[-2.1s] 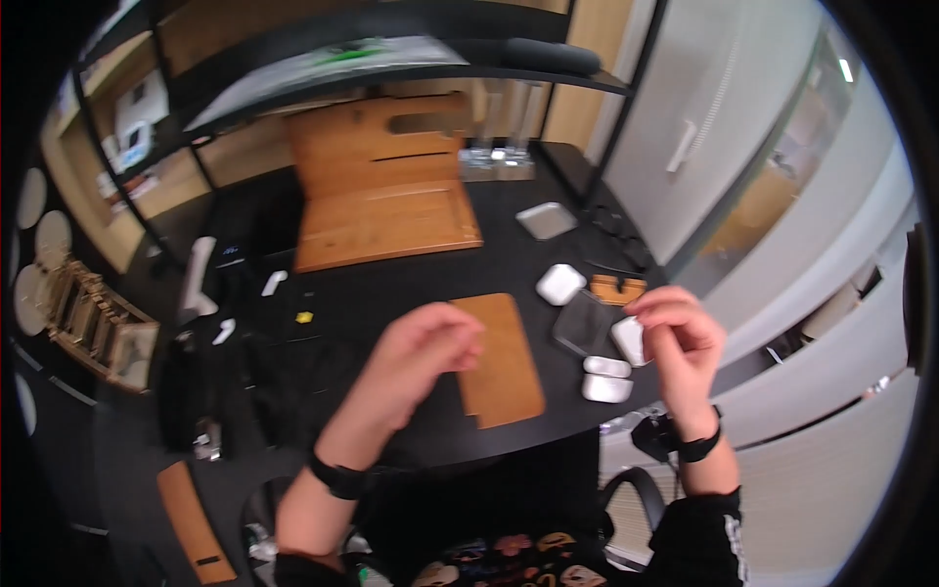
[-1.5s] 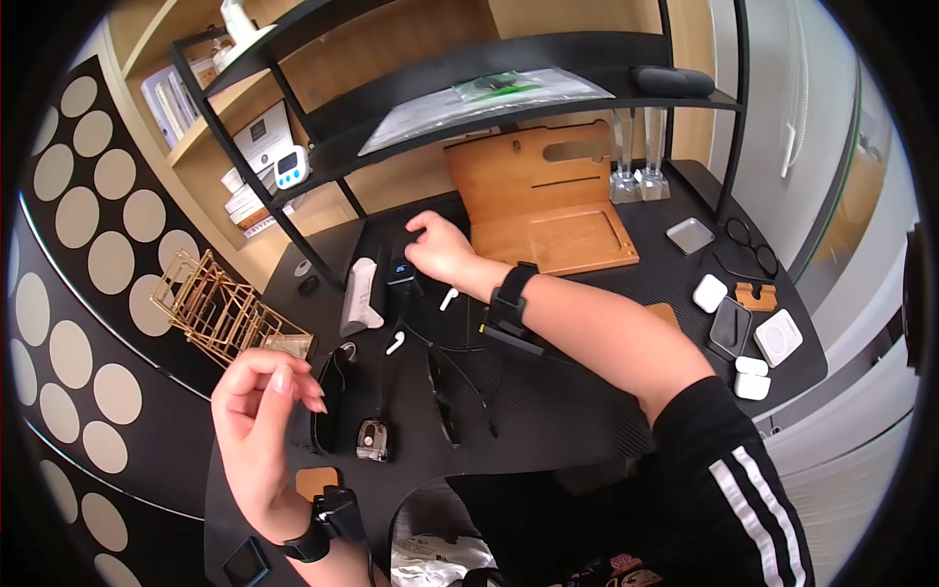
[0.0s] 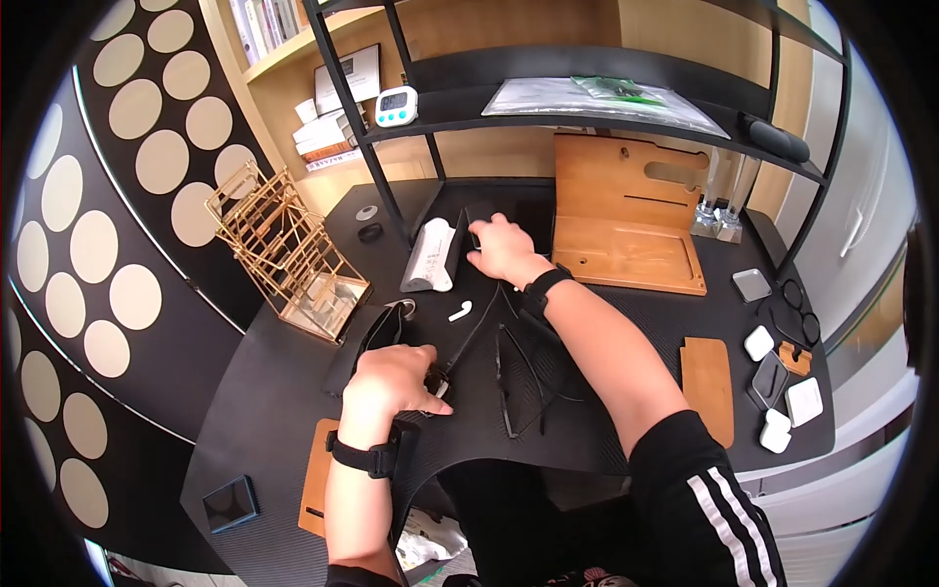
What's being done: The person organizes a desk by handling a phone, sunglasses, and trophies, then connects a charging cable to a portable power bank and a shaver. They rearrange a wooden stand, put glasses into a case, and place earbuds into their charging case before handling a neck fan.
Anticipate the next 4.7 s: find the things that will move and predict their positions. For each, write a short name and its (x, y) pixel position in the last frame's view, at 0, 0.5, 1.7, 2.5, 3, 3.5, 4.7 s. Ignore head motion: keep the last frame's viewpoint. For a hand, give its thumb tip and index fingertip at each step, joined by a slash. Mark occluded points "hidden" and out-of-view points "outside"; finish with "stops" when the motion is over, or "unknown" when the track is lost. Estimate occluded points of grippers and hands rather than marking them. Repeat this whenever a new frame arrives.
compact metallic electric shaver: (436, 384) (441, 365) (445, 323) (409, 279) (465, 289) (477, 287) (460, 282)
shaver head cap: hidden hidden hidden (419, 302) (485, 308) (494, 303) (488, 294)
short black braided cable: (472, 335) (462, 338) (476, 297) (491, 289) (493, 286) (498, 281) (508, 287)
left hand: (448, 411)/(430, 369) (437, 389)/(434, 345) (445, 346)/(448, 302) (371, 264)/(412, 252) (461, 303)/(451, 263) (460, 295)/(467, 275) (447, 290)/(443, 265)
right hand: (473, 259)/(475, 232) (454, 319)/(453, 319) (455, 307)/(462, 316) (476, 289)/(488, 315) (482, 281)/(493, 312) (487, 275)/(496, 306) (480, 312)/(497, 309)

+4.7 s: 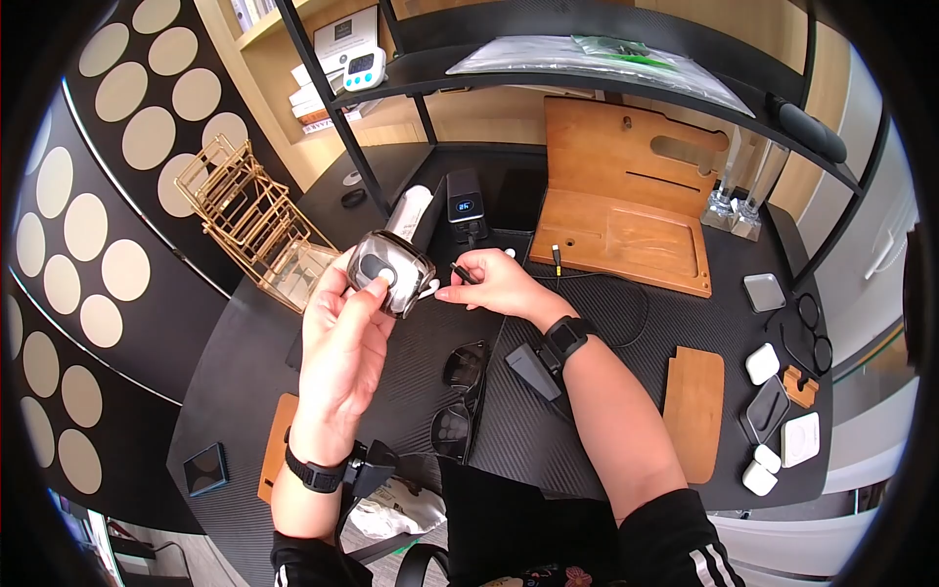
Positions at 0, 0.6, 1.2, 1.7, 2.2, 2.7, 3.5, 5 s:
compact metallic electric shaver: (389, 271) (393, 279) (396, 294) (399, 288) (385, 276) (388, 281) (384, 290) (365, 360)
shaver head cap: (417, 288) (422, 295) (423, 315) (404, 291) (385, 274) (422, 283) (416, 300) hidden
left hand: (372, 281)/(377, 250) (378, 291)/(389, 261) (378, 309)/(385, 258) (356, 285)/(390, 269) (362, 276)/(407, 254) (400, 297)/(360, 250) (396, 310)/(369, 243) (359, 373)/(388, 335)

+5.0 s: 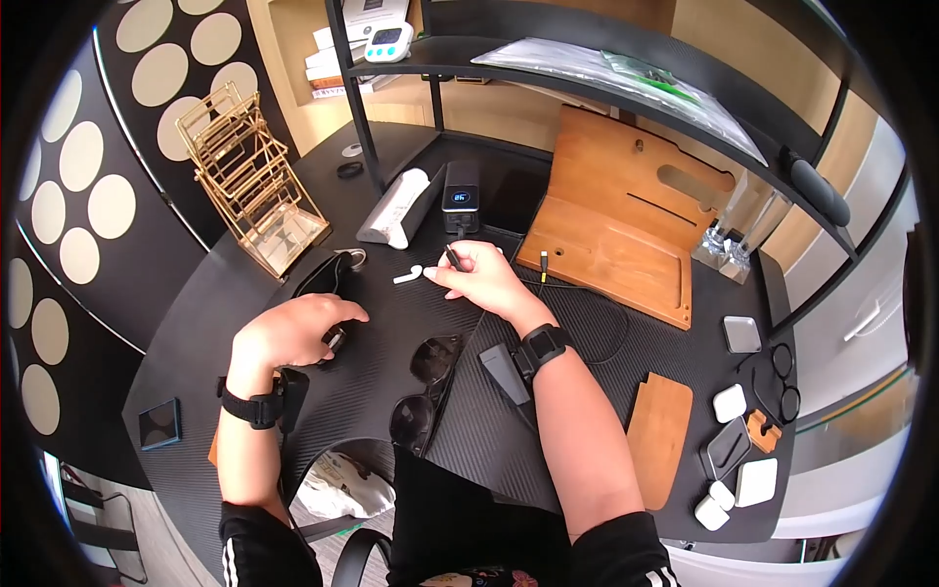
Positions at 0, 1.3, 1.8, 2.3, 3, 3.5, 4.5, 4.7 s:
compact metallic electric shaver: (336, 336) (352, 294) (343, 287) (343, 354) (321, 368) (329, 378) (298, 353) (298, 353)
shaver head cap: hidden (372, 288) (389, 263) (439, 225) (471, 245) (580, 430) hidden hidden
short black braided cable: (453, 257) (457, 292) stops
black sunglasses: (425, 390) (429, 409) stops
left hand: (327, 349)/(363, 315) (354, 319)/(361, 255) (356, 314)/(331, 220) (331, 380)/(366, 307) (332, 406)/(353, 326) (335, 421)/(350, 352) (251, 364)/(243, 293) (261, 365)/(255, 295)
right hand: (426, 272)/(445, 276) (376, 309)/(388, 293) (395, 270)/(383, 250) (439, 221)/(437, 211) (473, 258)/(482, 238) (586, 427)/(588, 409) (434, 209)/(479, 182) (439, 207)/(480, 185)

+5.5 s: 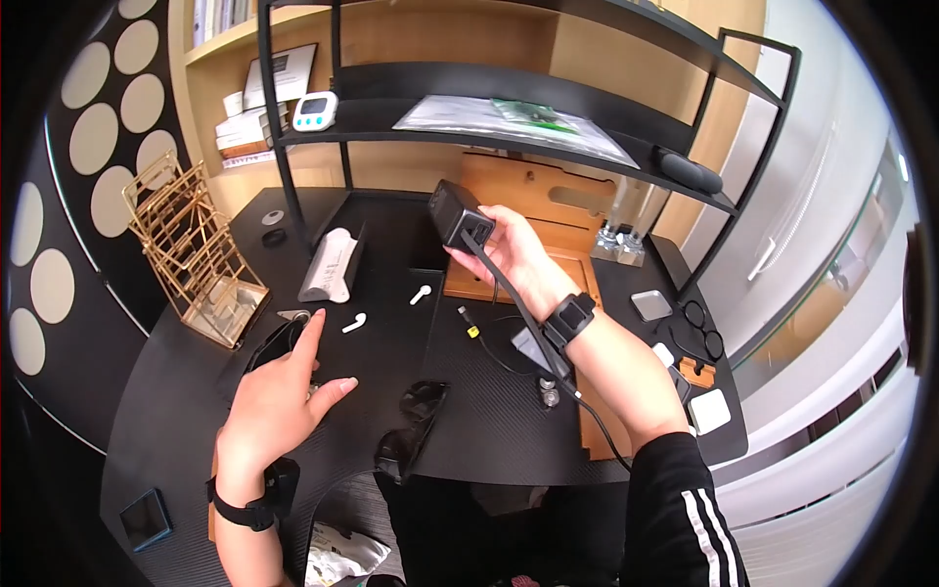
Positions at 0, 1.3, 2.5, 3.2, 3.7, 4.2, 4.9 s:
dark gray power bank: (459, 217) (405, 177) (410, 273) (420, 263) (429, 238) (475, 249) (401, 219)
black cable with yellow tag: (496, 345) (471, 329) (529, 336) (530, 294) (548, 277) (602, 283) (557, 308)
short black braided cable: (521, 311) (576, 378) (435, 409) (465, 425) (480, 408) (481, 414) (484, 423)
left hand: (352, 395)/(317, 323) (387, 198)/(437, 177) (358, 261)/(461, 282) (352, 272)/(456, 293) (457, 314)/(423, 258) (466, 330)/(420, 254) (311, 267)/(377, 265)
right hand: (482, 206)/(465, 219) (485, 381)/(484, 353) (420, 240)/(442, 269) (452, 249)/(479, 259) (447, 301)/(501, 250) (512, 312)/(478, 206) (461, 287)/(515, 276)

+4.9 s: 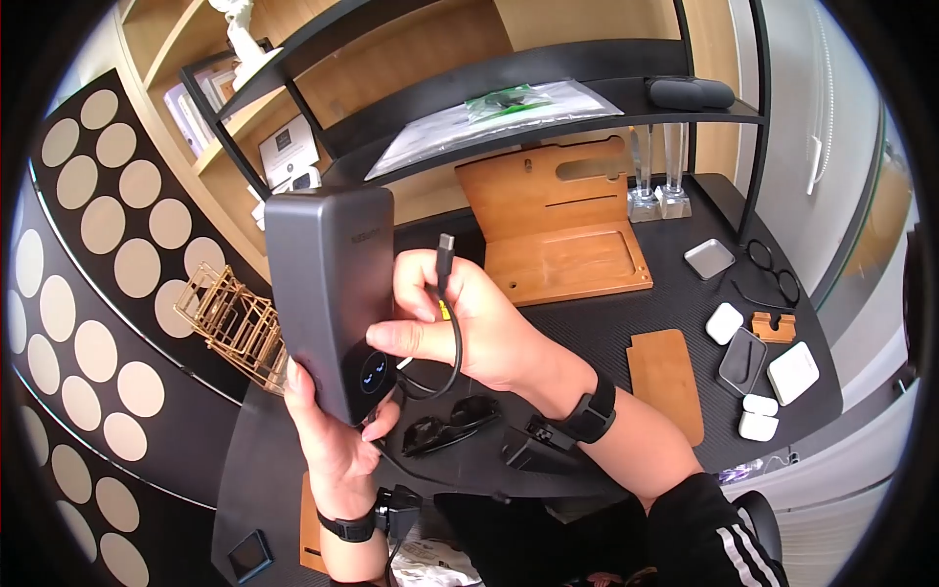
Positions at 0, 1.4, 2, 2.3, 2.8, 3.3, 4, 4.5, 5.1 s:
dark gray power bank: (335, 293) (370, 303) (302, 332) (284, 349) (321, 357) (320, 364) (320, 367) (324, 364) (306, 327)
black cable with yellow tag: (455, 352) (355, 352) (225, 387) (249, 382) (253, 343) (250, 342) (244, 347) (241, 354) (308, 368)
short black braided cable: (403, 470) (228, 361) (190, 313) (222, 297) (277, 274) (279, 272) (275, 271) (268, 277) (203, 335)
left hand: (272, 357)/(341, 332) (250, 346)/(352, 331) (240, 359)/(301, 293) (229, 351)/(285, 295) (251, 335)/(337, 289) (254, 339)/(338, 291) (247, 340)/(335, 291) (245, 341)/(330, 287) (322, 354)/(260, 313)
right hand: (368, 351)/(433, 319) (431, 247)/(426, 237) (335, 401)/(366, 303) (335, 383)/(340, 346) (332, 419)/(366, 365) (335, 427)/(365, 367) (338, 429)/(366, 376) (332, 425)/(366, 373) (342, 357)/(387, 340)

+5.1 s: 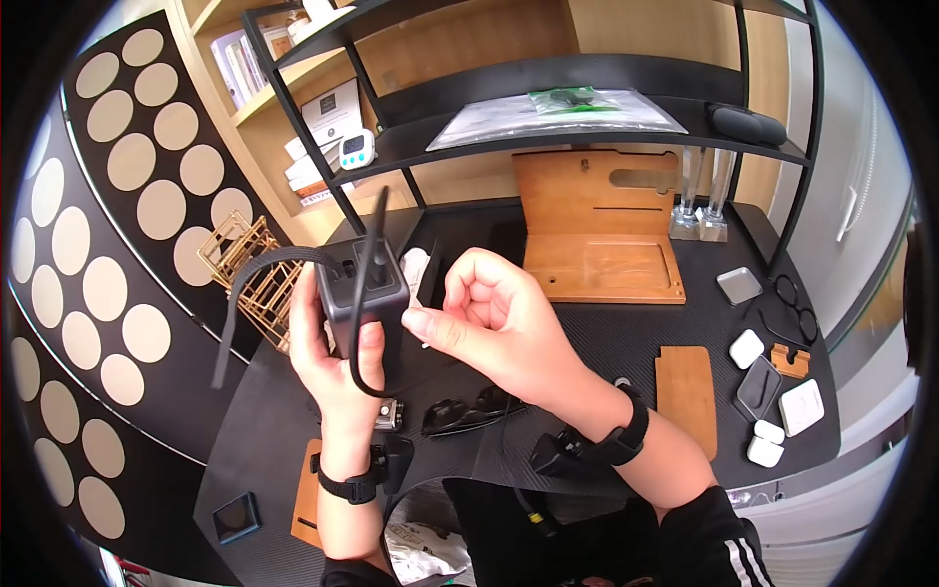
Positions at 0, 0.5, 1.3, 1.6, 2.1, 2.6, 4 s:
dark gray power bank: (361, 286) (427, 306) (380, 349) (384, 371) (391, 361) (290, 305) (275, 384)
black cable with yellow tag: (357, 330) (566, 318) (492, 477) (413, 492) (339, 507) (323, 410) (502, 375)
short black braided cable: (242, 279) (370, 321) (344, 464) (324, 457) (300, 371) (172, 302) (151, 372)
left hand: (378, 317)/(308, 265) (459, 336)/(391, 259) (414, 351)/(318, 329) (407, 404)/(316, 325) (398, 344)/(366, 280) (229, 357)/(250, 278) (253, 494)/(221, 292)
right hand: (411, 322)/(454, 311) (472, 296)/(485, 303) (418, 388)/(455, 382) (422, 428)/(477, 414) (403, 434)/(496, 425) (427, 429)/(435, 375) (537, 203)/(439, 287)

